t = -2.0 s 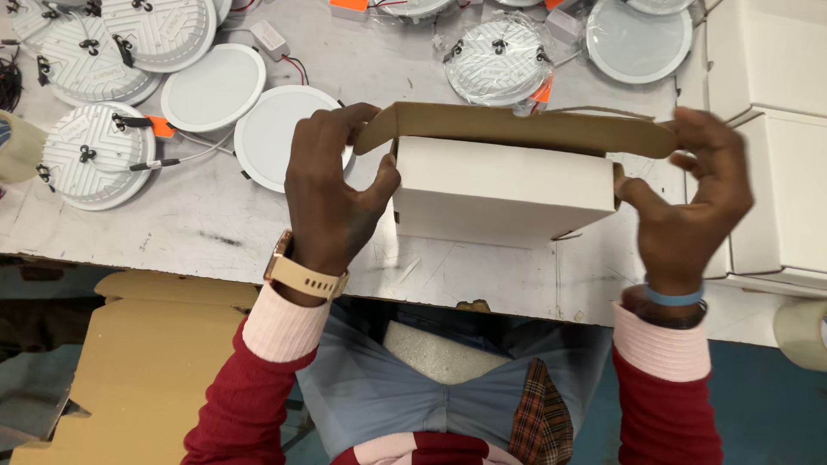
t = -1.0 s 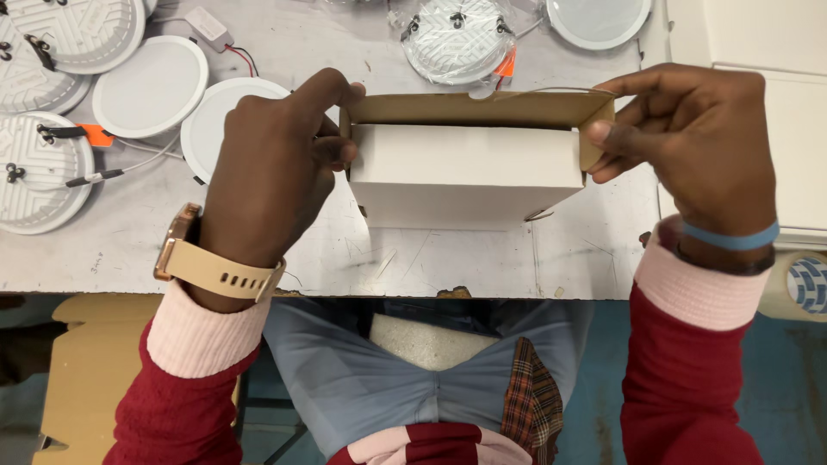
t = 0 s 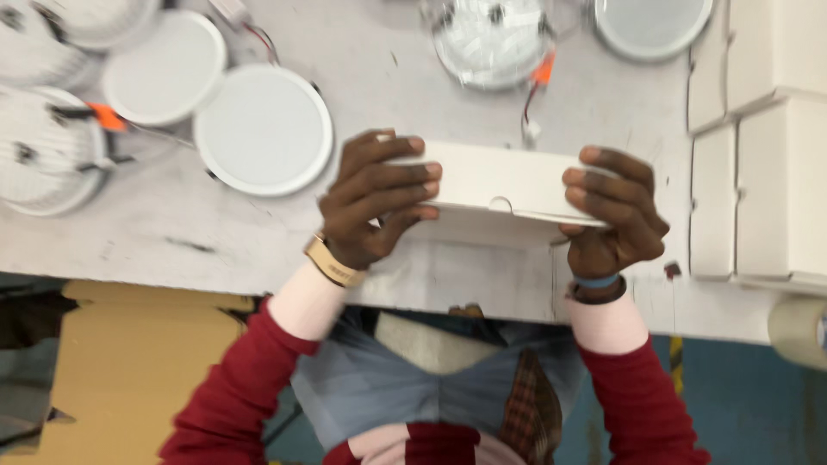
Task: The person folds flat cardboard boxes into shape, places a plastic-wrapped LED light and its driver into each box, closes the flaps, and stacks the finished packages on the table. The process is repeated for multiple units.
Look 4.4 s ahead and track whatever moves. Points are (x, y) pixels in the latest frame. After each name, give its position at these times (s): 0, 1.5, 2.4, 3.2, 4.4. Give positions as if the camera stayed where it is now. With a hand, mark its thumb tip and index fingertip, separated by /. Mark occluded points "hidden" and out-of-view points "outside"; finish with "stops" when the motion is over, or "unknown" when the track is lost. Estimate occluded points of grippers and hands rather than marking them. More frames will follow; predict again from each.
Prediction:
white cardboard box: (498, 191) outside hidden hidden hidden
white and brown folding cardboard box: (136, 381) (136, 381) (136, 381) outside (458, 284)
left hand: (444, 219)/(439, 192) (422, 234)/(406, 214) (284, 265)/(297, 264) (195, 432)/(175, 411) outside/(543, 448)
right hand: (546, 224)/(566, 191) (781, 49)/outside (596, 183)/(614, 157) (433, 237)/(437, 199) (527, 345)/(539, 289)

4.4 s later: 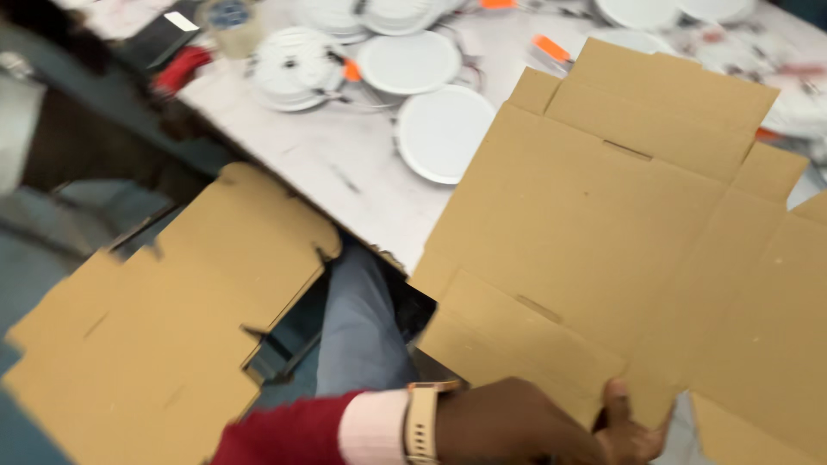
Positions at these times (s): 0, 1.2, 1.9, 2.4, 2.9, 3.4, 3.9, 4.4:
white and brown folding cardboard box: (633, 258) (690, 338) (644, 358) (660, 317) (687, 300) (678, 286) (650, 278) (659, 270)
left hand: outside (434, 331)/(480, 315) (465, 320)/(455, 314) (450, 409)/(525, 332) (482, 298)/(505, 273) (502, 278)/(486, 238) (557, 356)/(546, 322) (578, 365)/(593, 350)
right hand: (605, 375)/(634, 341) (638, 407)/(666, 395) (554, 424)/(563, 418) (606, 391)/(620, 375) (619, 383)/(618, 365) (601, 350)/(590, 342) (594, 345)/(584, 346) (615, 359)/(657, 372)

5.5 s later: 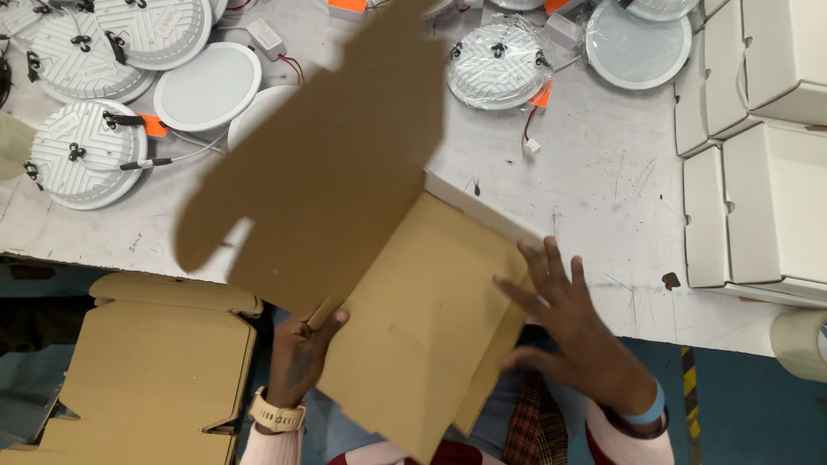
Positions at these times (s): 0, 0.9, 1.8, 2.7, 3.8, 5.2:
white and brown folding cardboard box: (394, 265) (412, 262) (399, 256) (413, 228) (425, 221) (444, 220)
left hand: (344, 312)/(344, 299) (363, 314)/(369, 317) (394, 325)/(384, 304) (341, 270)/(369, 256) (378, 290)/(375, 275) (391, 276)/(395, 250)
right hand: (509, 356)/(502, 281) (509, 337)/(520, 275) (488, 324)/(501, 295) (509, 285)/(543, 257) (538, 295)/(547, 276) (406, 292)/(434, 277)

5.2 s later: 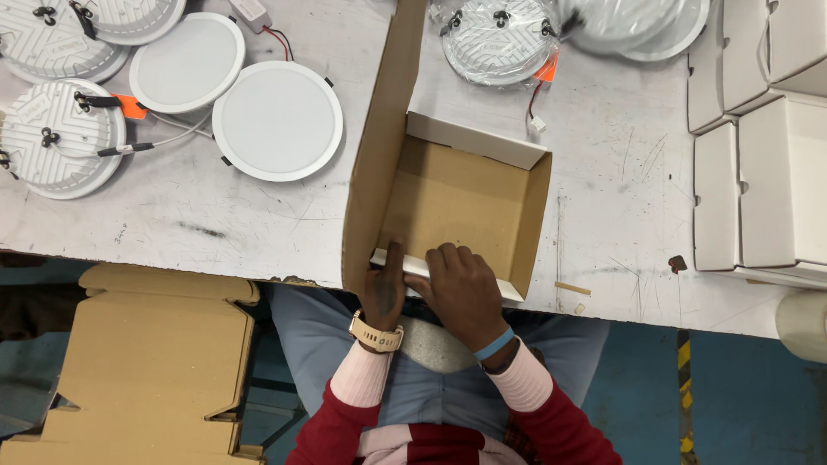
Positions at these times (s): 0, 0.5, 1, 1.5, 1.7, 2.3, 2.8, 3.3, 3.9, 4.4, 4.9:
white and brown folding cardboard box: (446, 207) (441, 203) (412, 189) (416, 174) (412, 185) (453, 206) (453, 217) stops
plastic-wrapped LED light with driver: (627, 18) (627, 18) outside outside (635, 0) (461, 250) (452, 263) stops
left hand: (390, 265)/(395, 237) (402, 234)/(392, 228) (347, 217)/(342, 213) (352, 194)/(352, 195) (342, 192)/(346, 197) (375, 183)/(369, 192) (332, 203)/(310, 190) (455, 253)/(418, 196) (454, 269)/(436, 213) (429, 234)/(405, 197) (414, 222)/(379, 179)
right hand: (408, 283)/(436, 266) (405, 282)/(419, 260) (620, 10)/outside (596, 12)/outside (604, 71)/(692, 43) (456, 272)/(456, 259) (466, 195)/(469, 155) (466, 179)/(473, 176) (525, 211)/(524, 196) (519, 216)/(522, 206) (508, 234)/(515, 222)

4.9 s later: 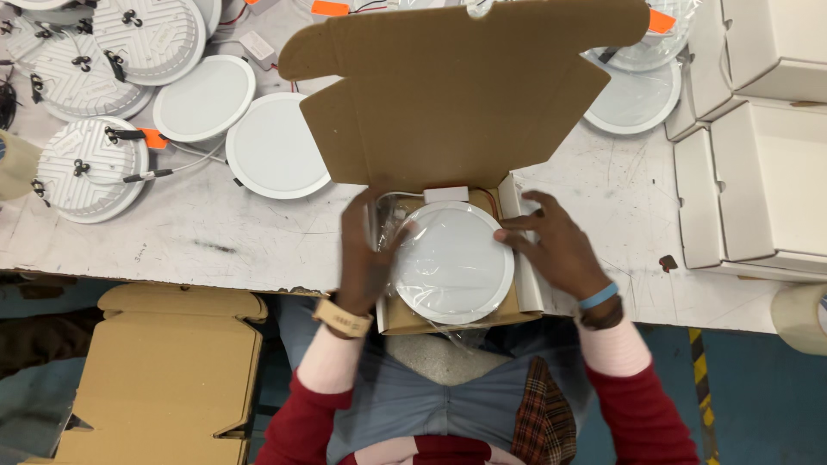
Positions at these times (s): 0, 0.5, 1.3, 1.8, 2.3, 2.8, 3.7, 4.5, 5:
white and brown folding cardboard box: (450, 220) (454, 210) (452, 274) (461, 206) (459, 190) (463, 182) (457, 169) (458, 167) (459, 151)
left hand: (412, 228)/(379, 190) (377, 84)/(369, 75) (407, 324)/(413, 285) (398, 241)/(376, 187) (347, 186)/(326, 141) (348, 179)/(329, 154) (341, 173)/(345, 130) (357, 177)/(356, 144) (411, 216)/(399, 168)
right hand: (500, 239)/(506, 228) (557, 64)/(565, 46) (527, 329)/(517, 292) (567, 197)/(556, 157) (565, 184)/(560, 153) (572, 181)/(593, 116) (568, 187)/(584, 147) (556, 203)/(576, 156) (523, 210)/(551, 159)

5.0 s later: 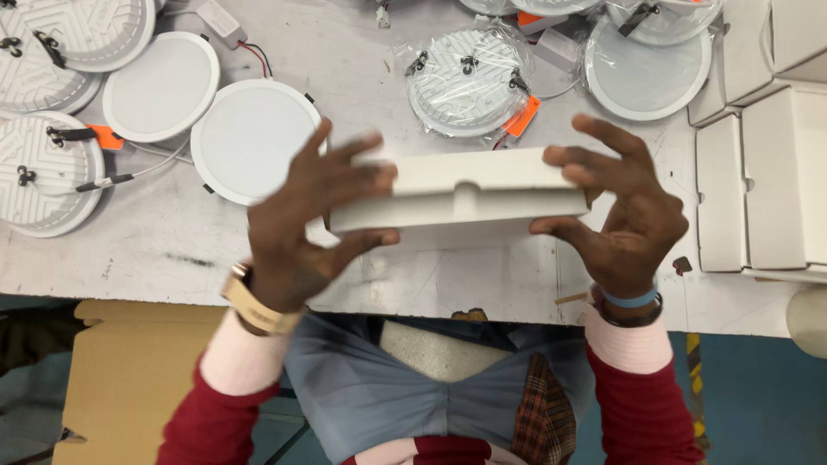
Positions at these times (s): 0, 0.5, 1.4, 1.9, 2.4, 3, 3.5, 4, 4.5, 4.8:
white and brown folding cardboard box: (459, 198) (462, 206) outside outside outside outside outside outside hidden hidden
flat brown cardboard box blank: (136, 387) (136, 387) (136, 387) (136, 387) (136, 387) (145, 394) (128, 425) (119, 450) outside hidden
left hand: (402, 240)/(386, 188) (403, 224)/(396, 218) (398, 272)/(387, 251) (396, 270)/(389, 255) (213, 358)/(185, 352) (238, 409)/(204, 368) (224, 421)/(187, 385) (246, 417)/(209, 395) (227, 429)/(208, 415) outside
right hand: (530, 229)/(565, 170) (543, 199)/(559, 175) (755, 280)/outside (761, 240)/outside (750, 249)/outside (516, 266)/(527, 252) (518, 266)/(529, 254) (517, 266)/(526, 253) (517, 251)/(529, 236) (516, 243)/(528, 228)

